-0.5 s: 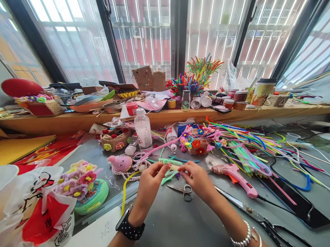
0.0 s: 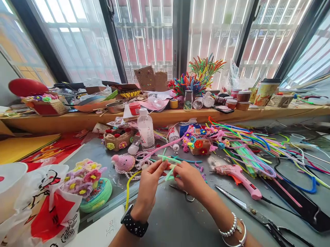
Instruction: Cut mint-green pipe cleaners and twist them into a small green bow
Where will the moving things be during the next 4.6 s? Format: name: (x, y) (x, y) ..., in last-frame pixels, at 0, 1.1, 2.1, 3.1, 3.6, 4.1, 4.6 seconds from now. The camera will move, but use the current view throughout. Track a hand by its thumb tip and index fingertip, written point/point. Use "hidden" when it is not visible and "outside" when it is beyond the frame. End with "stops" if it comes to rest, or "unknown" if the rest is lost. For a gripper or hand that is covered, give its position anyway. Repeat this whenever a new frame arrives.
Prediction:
mint-green pipe cleaner bow: (167, 158) (172, 161) (180, 171) (181, 172) (181, 172) (176, 166) (177, 168)
short mint-green pipe cleaner piece: (170, 174) (191, 183) (184, 166) (185, 167) (184, 166) (181, 162) (180, 164)
left hand: (168, 162)/(169, 161) (171, 164)/(172, 160) (185, 175)/(187, 175) (187, 176)/(189, 175) (187, 176)/(189, 177) (182, 171)/(185, 173) (182, 171)/(186, 176)
right hand: (178, 177)/(174, 178) (189, 185)/(190, 184) (183, 165)/(185, 171) (184, 164)/(186, 169) (183, 164)/(185, 169) (184, 166)/(184, 160) (186, 173)/(177, 163)

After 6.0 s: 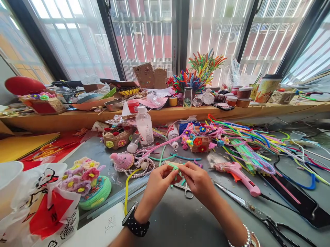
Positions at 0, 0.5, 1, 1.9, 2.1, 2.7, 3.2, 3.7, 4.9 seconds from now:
mint-green pipe cleaner bow: (174, 167) (174, 168) (173, 168) (171, 164) (173, 165) (174, 165) (175, 168) (177, 168) (181, 171)
left hand: (180, 170)/(180, 173) (179, 170)/(180, 171) (180, 170)/(177, 174) (177, 166)/(178, 168) (180, 168)/(181, 169) (180, 170)/(180, 177) (179, 170)/(180, 179) (181, 171)/(185, 181) (179, 177)/(183, 177)
right hand: (182, 173)/(174, 173) (181, 173)/(176, 178) (182, 172)/(173, 168) (181, 172)/(178, 170) (183, 171)/(180, 169) (185, 169)/(180, 168) (184, 172)/(179, 170) (185, 172)/(180, 170) (184, 166)/(186, 174)

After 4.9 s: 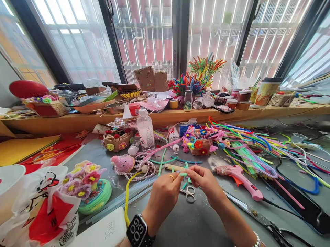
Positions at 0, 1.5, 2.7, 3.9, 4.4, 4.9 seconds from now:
mint-green pipe cleaner bow: (183, 174) (180, 171) (180, 174) (168, 162) (166, 160) (175, 167)
short mint-green pipe cleaner piece: (172, 187) (172, 187) (172, 187) (172, 187) (168, 180) (179, 164)
left hand: (181, 180)/(184, 181) (181, 174)/(183, 174) (184, 178)/(183, 191) (172, 168)/(173, 168) (169, 164)/(170, 165) (180, 171)/(181, 171)
right hand: (186, 169)/(188, 178) (185, 172)/(181, 174) (184, 173)/(186, 183) (187, 164)/(187, 174) (176, 181)/(174, 185) (181, 171)/(180, 173)

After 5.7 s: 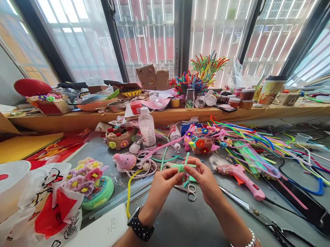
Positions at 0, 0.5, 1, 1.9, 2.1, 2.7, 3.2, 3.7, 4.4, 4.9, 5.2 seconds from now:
short mint-green pipe cleaner piece: (186, 163) (185, 165) (185, 167) (181, 163) (180, 164) hidden hidden hidden hidden hidden hidden
left hand: (185, 172)/(189, 171) (187, 174)/(190, 176) (189, 177)/(190, 185) (184, 172)/(188, 176) (185, 173)/(188, 180) (185, 174)/(186, 182) (178, 174)/(180, 175) (183, 172)/(189, 168) (182, 171)/(187, 174) (178, 168)/(181, 168) (178, 167)/(182, 169)
right hand: (186, 166)/(184, 165) (184, 167)/(184, 170) (185, 165)/(184, 170) (188, 170)/(177, 162) (188, 171)/(176, 163) (186, 172)/(178, 168) (186, 173)/(178, 170) (185, 174)/(179, 176) (188, 169)/(188, 176) (181, 179)/(178, 173) (183, 176)/(179, 174)

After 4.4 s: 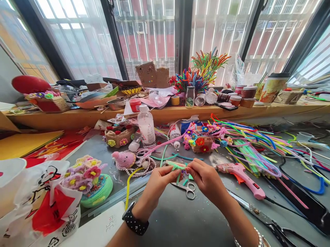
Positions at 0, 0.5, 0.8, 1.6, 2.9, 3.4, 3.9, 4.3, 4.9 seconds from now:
mint-green pipe cleaner bow: (176, 165) (175, 164) (176, 164) (178, 165) (176, 165) (178, 168) (181, 169) (180, 172) (184, 175)
left hand: (181, 170)/(186, 173) (177, 166)/(181, 167) (177, 166)/(182, 168) (178, 169)/(184, 168) (181, 168)/(181, 159) (182, 171)/(184, 160) (184, 172)/(187, 177) (189, 175)/(193, 191) (189, 178)/(190, 192)
right hand: (187, 168)/(187, 175) (180, 177)/(177, 172) (182, 175)/(178, 172) (182, 175)/(180, 173) (187, 171)/(179, 160) (187, 171)/(179, 164) (187, 167)/(184, 174) (185, 168)/(184, 177) (185, 173)/(189, 184)

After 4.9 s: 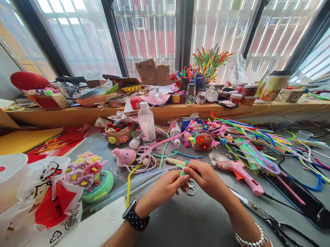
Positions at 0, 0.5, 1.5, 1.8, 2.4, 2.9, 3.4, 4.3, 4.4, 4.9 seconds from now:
mint-green pipe cleaner bow: (184, 172) (182, 171) (186, 169) (185, 169) (185, 168) (183, 163) (184, 162) (185, 166) stops
left hand: (189, 174)/(190, 188) (190, 174)/(192, 184) (185, 172)/(193, 171) (184, 174)/(188, 176) (186, 170)/(187, 168) (181, 166)/(182, 166) (183, 166)/(184, 166) (186, 169)/(185, 168) (187, 170)/(186, 167) (183, 167)/(184, 165)
right hand: (185, 169)/(189, 180) (182, 168)/(186, 178) (186, 165)/(190, 174) (186, 164)/(188, 173) (187, 164)/(188, 172) (188, 164)/(187, 169) (186, 164)/(189, 166) (187, 163)/(188, 169) (185, 163)/(186, 166) (185, 163)/(182, 164)

